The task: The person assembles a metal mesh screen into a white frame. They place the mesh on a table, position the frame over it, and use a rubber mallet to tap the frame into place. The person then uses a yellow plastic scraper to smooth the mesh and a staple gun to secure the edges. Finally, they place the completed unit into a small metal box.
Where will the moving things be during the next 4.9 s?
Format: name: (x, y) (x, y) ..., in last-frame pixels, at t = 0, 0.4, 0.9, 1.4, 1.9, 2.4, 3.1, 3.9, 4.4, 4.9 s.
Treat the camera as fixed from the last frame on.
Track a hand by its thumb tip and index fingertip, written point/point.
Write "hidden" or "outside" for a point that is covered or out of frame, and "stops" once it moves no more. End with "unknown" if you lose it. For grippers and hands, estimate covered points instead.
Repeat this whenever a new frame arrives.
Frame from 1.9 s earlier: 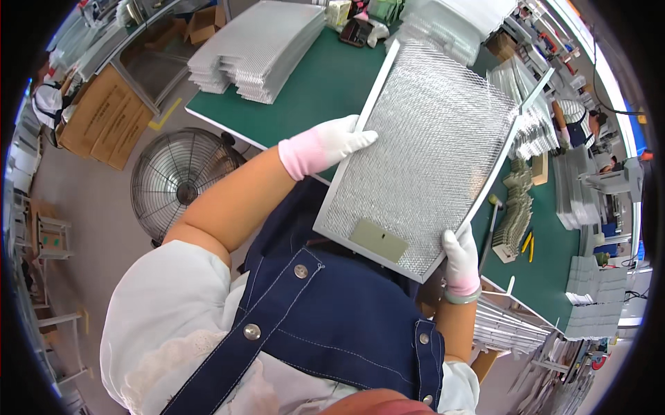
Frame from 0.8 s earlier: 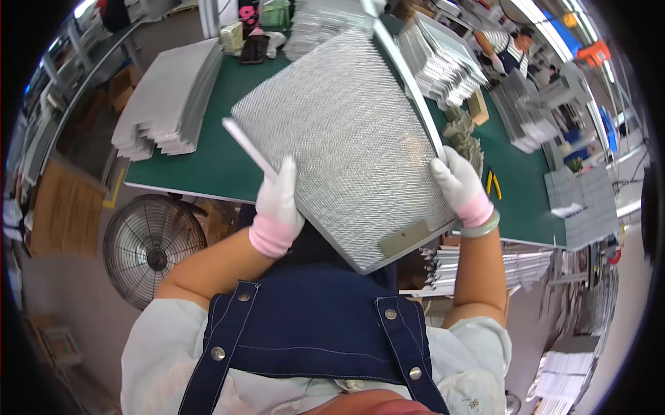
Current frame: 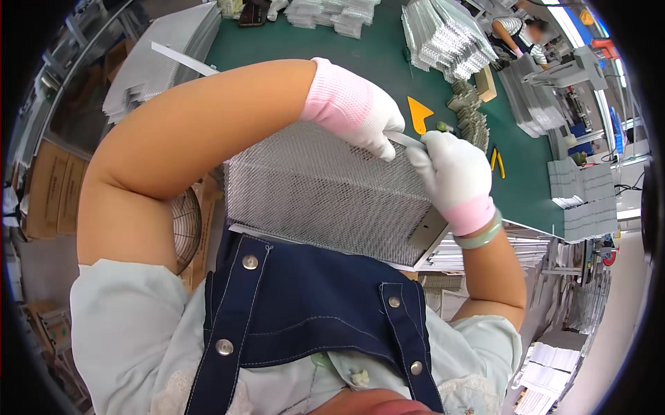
metal mesh screen with white frame: (330, 195) (330, 186) (326, 182) (321, 186) (317, 189) (318, 192) (313, 198) (307, 184) (308, 184) (362, 169)
left hand: (388, 157)/(374, 141) (362, 131)/(344, 116) (342, 123)/(322, 116) (306, 115)/(283, 109) (294, 118)/(286, 113) (275, 115)/(271, 112) (278, 130)/(274, 125) (269, 117)/(250, 115) (284, 115)/(276, 118) (260, 207)/(253, 200)
right hand: (406, 149)/(429, 150) (400, 147)/(421, 151) (381, 134)/(399, 140) (379, 139)/(399, 141) (342, 125)/(355, 123) (346, 127)/(354, 124) (324, 133)/(333, 132) (342, 119)/(356, 129) (350, 123)/(360, 130) (409, 120)/(412, 135)

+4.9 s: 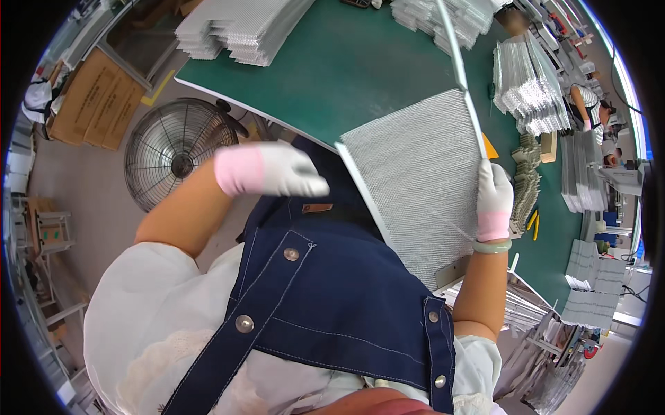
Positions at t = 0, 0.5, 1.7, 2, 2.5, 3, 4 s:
metal mesh screen with white frame: (424, 187) (417, 94) (353, 189) (352, 193) (376, 105) (422, 143) (458, 196)
left hand: (322, 191)/(312, 179) (412, 18)/(395, 28) (419, 145)/(402, 125) (414, 157)/(396, 136) (366, 17)/(359, 25) (381, 192)/(384, 168) (393, 261)/(402, 231)
right hand: (484, 160)/(479, 173) (446, 175)/(433, 168) (444, 147)/(464, 149) (448, 167)/(450, 161) (554, 203)/(532, 184) (497, 155)/(491, 158) (506, 180)/(496, 159)

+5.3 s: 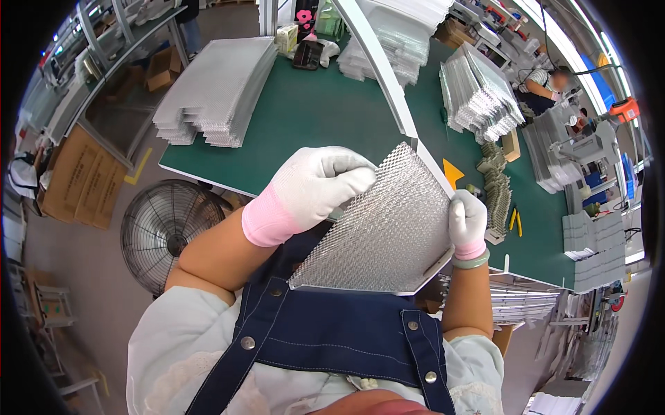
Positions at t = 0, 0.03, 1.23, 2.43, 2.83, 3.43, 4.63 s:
metal mesh screen with white frame: (387, 230) (387, 231) (373, 232) (376, 231) (383, 234) (380, 242) (458, 95)
yellow plastic scraper: (452, 173) (452, 173) (452, 173) (389, 176) (362, 191) (356, 183) hidden
left hand: (367, 181)/(373, 178) (367, 181)/(373, 177) (379, 171)/(367, 162) (366, 177)/(368, 180) (366, 179)/(369, 184) (366, 184)/(367, 186) (406, 108)/(413, 87)
right hand: (453, 201)/(448, 204) (453, 201)/(448, 204) (419, 188)/(427, 191) (407, 195)/(411, 196) (365, 217)/(365, 203) (361, 200)/(362, 201) (488, 148)/(500, 135)

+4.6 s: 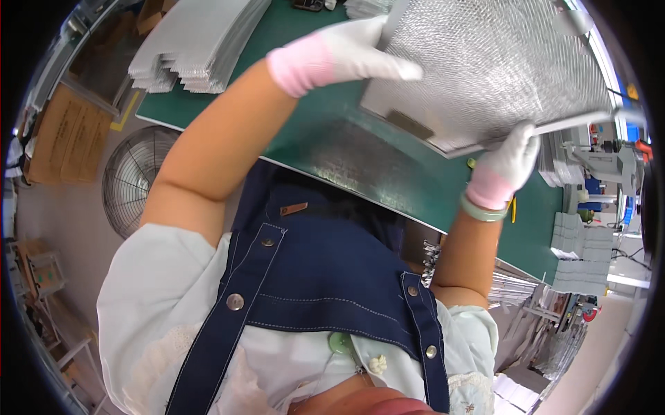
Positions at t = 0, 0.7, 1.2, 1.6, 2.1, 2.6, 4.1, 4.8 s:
metal mesh screen with white frame: (483, 67) (384, 219) (430, 137) (448, 97) (463, 84) (466, 84) (330, 223) (301, 224)
left hand: (421, 70)/(432, 47) (351, 142)/(357, 134) (352, 132)/(354, 123) (363, 130)/(368, 115) (458, 25)/(456, 18) (455, 28)/(458, 19) (307, 200)/(325, 172) (370, 128)/(369, 122)
right hand: (503, 132)/(519, 121) (416, 170)/(408, 159) (407, 169)/(411, 161) (405, 164)/(409, 152) (525, 95)/(528, 88) (534, 91)/(575, 100) (394, 229)/(389, 201) (392, 194)/(396, 175)

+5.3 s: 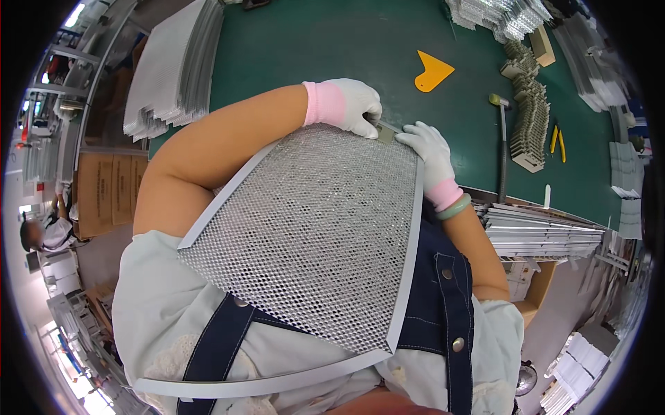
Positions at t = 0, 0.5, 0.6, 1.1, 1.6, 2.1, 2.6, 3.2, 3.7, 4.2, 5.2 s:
metal mesh screen with white frame: (324, 223) (336, 222) (338, 221) (360, 222) (361, 229) (375, 231) (376, 229) (375, 229) (372, 233) (385, 71) (395, 35)
yellow plastic scraper: (432, 72) (422, 66) (420, 66) (418, 77) (385, 138) (364, 142) (347, 139) (423, 94) (415, 94) stops
left hand: (370, 134)/(366, 125) (367, 124)/(361, 118) (357, 113)/(358, 111) (350, 111)/(351, 112) (359, 126)/(366, 122) (368, 123)/(372, 120) (367, 122)/(370, 117) (369, 131)/(373, 122) (385, 129)/(379, 128) (320, 112)/(321, 94) (331, 116)/(335, 90)
right hand: (401, 155)/(401, 137) (424, 61)/(443, 67) (422, 63)/(436, 66) (429, 91)/(442, 79) (416, 144)/(413, 137) (382, 145)/(394, 146) (364, 143)/(375, 143) (445, 120)/(438, 96) (417, 152)/(407, 139) (405, 137)/(409, 117) (409, 131)/(412, 116)

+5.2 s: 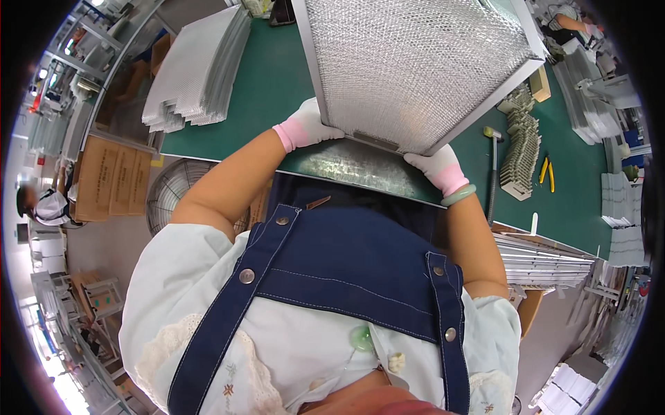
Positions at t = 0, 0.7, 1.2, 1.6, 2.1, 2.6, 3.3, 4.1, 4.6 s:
metal mesh screen with white frame: (405, 67) (418, 62) (411, 59) (406, 57) (406, 58) (393, 97) (386, 143) (399, 139) (394, 147)
left hand: (340, 135)/(345, 112) outside outside outside/(353, 1) outside (335, 21)/(335, 12) (360, 71)/(360, 71) (394, 52)/outside (408, 85)/(397, 64)
right hand: (408, 156)/(413, 143) (416, 154)/(421, 129) (493, 42)/(510, 53) (503, 44)/(513, 3) (505, 52)/(504, 10) (500, 68)/(496, 14) (453, 99)/(444, 72) (470, 103)/(469, 84) (463, 104)/(459, 81)

